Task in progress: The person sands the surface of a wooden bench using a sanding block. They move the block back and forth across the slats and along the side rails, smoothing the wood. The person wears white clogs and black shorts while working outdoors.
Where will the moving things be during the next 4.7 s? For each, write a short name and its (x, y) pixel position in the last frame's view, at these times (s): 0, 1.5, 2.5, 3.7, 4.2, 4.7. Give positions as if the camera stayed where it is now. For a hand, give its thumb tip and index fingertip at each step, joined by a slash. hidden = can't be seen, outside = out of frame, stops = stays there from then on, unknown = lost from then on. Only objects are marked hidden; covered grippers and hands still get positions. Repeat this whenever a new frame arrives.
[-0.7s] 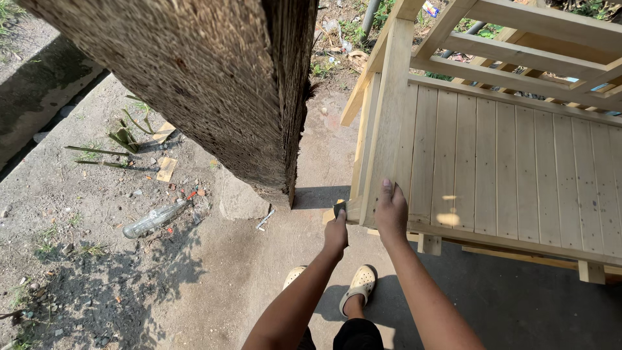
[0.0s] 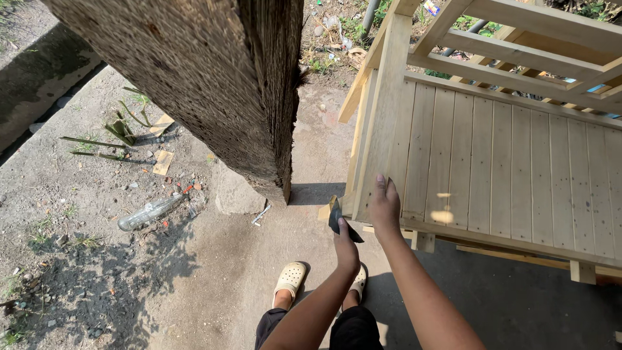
dark folded sandpaper: (337, 220) (326, 211) stops
left hand: (338, 214)/(351, 221) (327, 210)/(337, 195) (323, 209)/(332, 196) (323, 211)/(328, 192) (320, 212)/(321, 195) (328, 209)/(333, 195)
right hand: (380, 175)/(377, 177) (366, 171)/(341, 183) (364, 173)/(340, 184) (341, 169)/(319, 181) (333, 164)/(311, 180) (333, 163)/(314, 175)

